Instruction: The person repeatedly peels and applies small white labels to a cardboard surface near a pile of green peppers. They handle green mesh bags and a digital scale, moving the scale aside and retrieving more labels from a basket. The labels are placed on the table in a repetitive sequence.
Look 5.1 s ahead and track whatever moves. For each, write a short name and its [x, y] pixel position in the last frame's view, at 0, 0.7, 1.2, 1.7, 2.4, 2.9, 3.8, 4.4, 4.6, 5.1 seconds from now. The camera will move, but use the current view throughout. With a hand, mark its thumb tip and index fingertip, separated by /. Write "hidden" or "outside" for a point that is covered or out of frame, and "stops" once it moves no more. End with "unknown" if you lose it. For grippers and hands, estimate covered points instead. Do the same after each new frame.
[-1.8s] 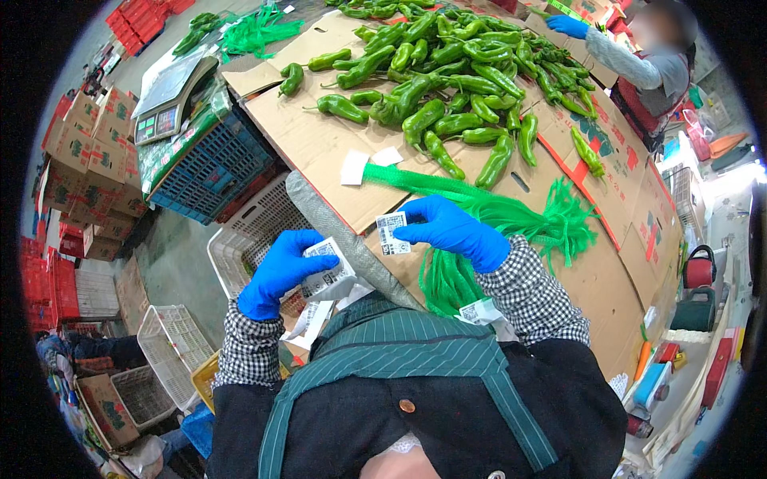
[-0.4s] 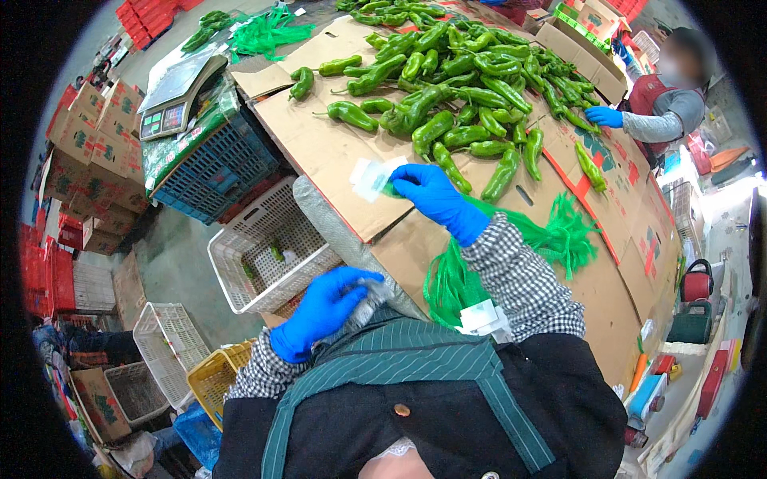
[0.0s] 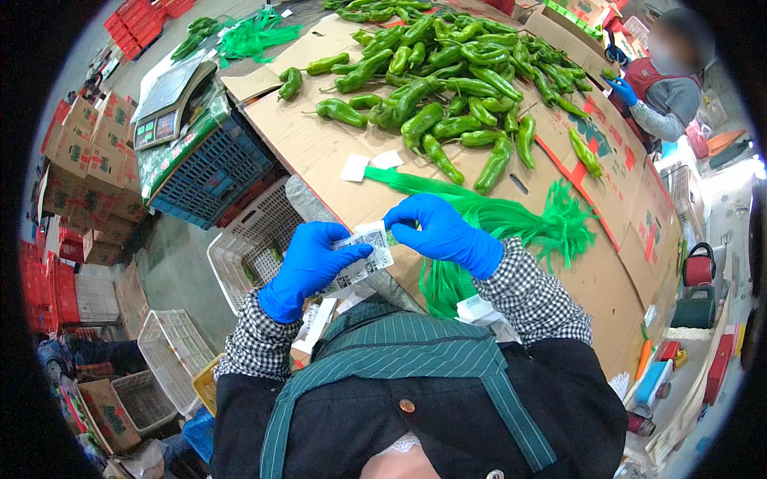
strip of white printed labels: [354, 262] [353, 265] [352, 289] [371, 302] [360, 309] [386, 306] [353, 262] [355, 265] [342, 271] [378, 291]
small white label: [375, 245] [374, 252] [384, 245] [446, 281] hidden hidden hidden hidden hidden hidden
small white label: hidden hidden hidden hidden hidden hidden [373, 245] [380, 244] [389, 236] [425, 258]
green mesh bag with white tag: hidden hidden [439, 191] [439, 191] [450, 189] [464, 195] [453, 209] [452, 210] [460, 209] [454, 212]
left hand: [365, 249]/[354, 248] [367, 248]/[355, 249] [366, 280]/[373, 269] [373, 287]/[375, 281] [360, 304]/[361, 298] [381, 306]/[388, 293] [359, 249]/[353, 250] [360, 244]/[352, 248] [345, 252]/[347, 251] [375, 279]/[377, 281]
right hand: [393, 233]/[387, 226] [385, 247]/[382, 240] [378, 241]/[380, 238] [427, 269]/[429, 271] [381, 165]/[380, 160] [392, 168]/[387, 159] [397, 239]/[379, 230] [379, 246]/[378, 241] [387, 233]/[386, 230] [419, 251]/[409, 243]

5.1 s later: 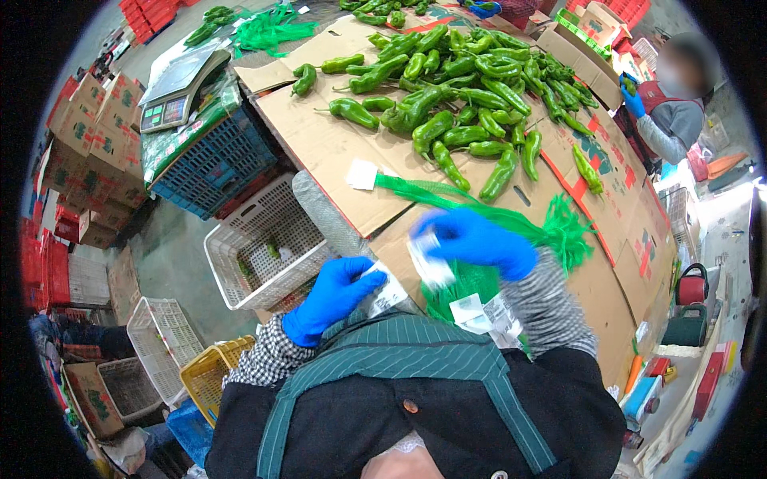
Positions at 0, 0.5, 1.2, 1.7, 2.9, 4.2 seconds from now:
strip of white printed labels: [381, 291] [359, 310] [350, 290] [351, 285] [366, 264] [363, 278]
small white label: hidden hidden hidden hidden [384, 252] [505, 312]
green mesh bag with white tag: hidden [459, 201] [461, 201] [465, 206] [467, 221] [463, 244]
left hand: [380, 279]/[380, 281] [351, 313]/[366, 295] [344, 287]/[357, 267] [346, 280]/[355, 259] [378, 254]/[367, 253] [367, 274]/[373, 264]
right hand: [425, 254]/[415, 245] [396, 165]/[404, 155] [379, 174]/[382, 171] [382, 175]/[383, 174] [399, 242]/[395, 236] [497, 294]/[482, 290]

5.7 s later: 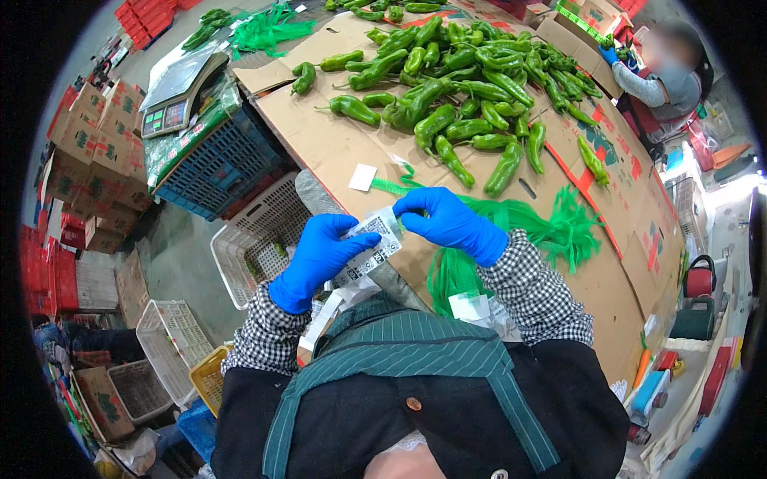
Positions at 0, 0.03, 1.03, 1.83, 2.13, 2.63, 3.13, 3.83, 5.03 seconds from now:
strip of white printed labels: [364, 251] [366, 253] [382, 264] [369, 288] [364, 284] [355, 257] [362, 262] [379, 295] [382, 284]
green mesh bag with white tag: hidden hidden hidden hidden hidden [446, 198] [446, 198] [446, 198] [447, 215]
left hand: [374, 238]/[370, 238] [376, 239]/[371, 238] [388, 260]/[393, 246] [372, 264]/[379, 253] [366, 257]/[370, 240] [366, 249]/[357, 249] [375, 247]/[365, 246] [386, 289]/[387, 285] [383, 269]/[389, 265]
right hand: [402, 219]/[395, 212] [403, 223]/[396, 215] [392, 238]/[391, 232] [399, 177]/[407, 174] [403, 178]/[403, 169] [390, 235]/[384, 229] [388, 250]/[381, 239] [416, 253]/[423, 250] [409, 247]/[403, 246]

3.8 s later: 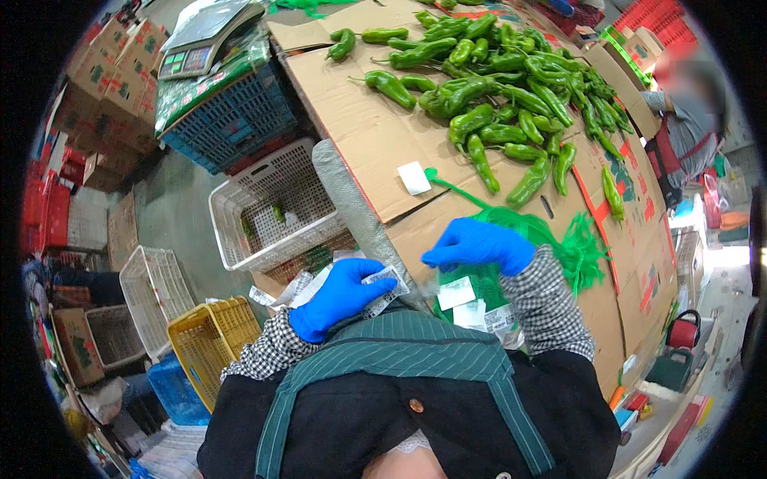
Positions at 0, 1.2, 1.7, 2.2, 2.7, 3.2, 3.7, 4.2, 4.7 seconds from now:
strip of white printed labels: [383, 289] [390, 278] [396, 266] [394, 266] [402, 281] [375, 243] [283, 221] [281, 232] [275, 271]
bundle of green mesh bags: [515, 230] [515, 230] [515, 230] [515, 230] [515, 230] [515, 230] [614, 205] [663, 160] [428, 24]
green mesh bag with white tag: [470, 199] [471, 220] [470, 218] [470, 217] [471, 215] hidden hidden hidden hidden
left hand: [393, 284]/[393, 278] [395, 264]/[400, 259] [409, 255]/[397, 253] [409, 252]/[396, 251] [403, 274]/[410, 259] [377, 248]/[381, 236] [286, 207]/[290, 201] [279, 220]/[285, 215] [270, 267]/[275, 261]
right hand: [430, 251]/[436, 249] [426, 245]/[419, 242] [424, 253]/[411, 241] [421, 262]/[410, 247] [412, 246]/[412, 244] [548, 245]/[551, 220] [680, 237]/[677, 205] unknown

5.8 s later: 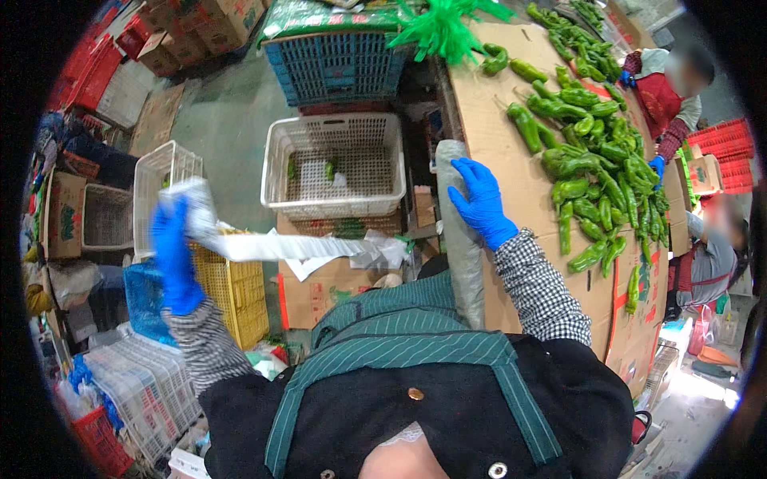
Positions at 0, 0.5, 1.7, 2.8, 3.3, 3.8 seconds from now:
strip of white printed labels: [204, 222] hidden [234, 152] [249, 157] [273, 111] [255, 155]
bundle of green mesh bags: [443, 24] [443, 24] [454, 2] outside stops
right hand: [451, 187]/[454, 161] [448, 198]/[448, 176] [471, 4]/outside outside outside outside

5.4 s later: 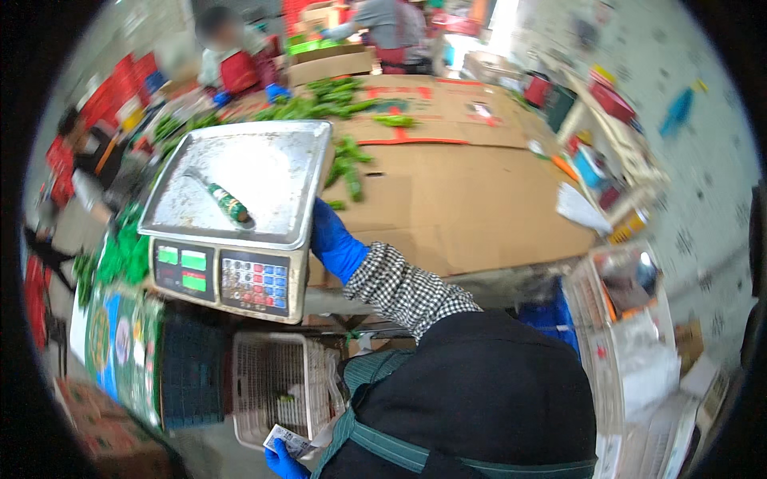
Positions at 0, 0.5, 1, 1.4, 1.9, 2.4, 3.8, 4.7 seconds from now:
strip of white printed labels: [290, 443] [254, 385] [265, 338] [290, 319] [308, 301] [306, 304] [384, 297] [397, 338]
digital scale: [237, 216] [483, 155] [540, 201] [571, 191] [570, 164] [577, 185] stops
small green-handled knife: [223, 200] [481, 132] [559, 182] [595, 178] [589, 146] [601, 163] [617, 170] hidden
left hand: [278, 444]/[279, 442] [243, 378]/[253, 384] [261, 323]/[263, 329] [287, 311]/[289, 313] [310, 294]/[311, 297] [303, 295]/[305, 297] [388, 292]/[386, 293] [398, 331]/[396, 328]
right hand: [299, 201]/[283, 198] [532, 191]/[521, 180] [578, 240]/[570, 227] [604, 227]/[596, 217] [602, 190]/[592, 181] [607, 217]/[601, 208] [576, 395]/[581, 390] outside

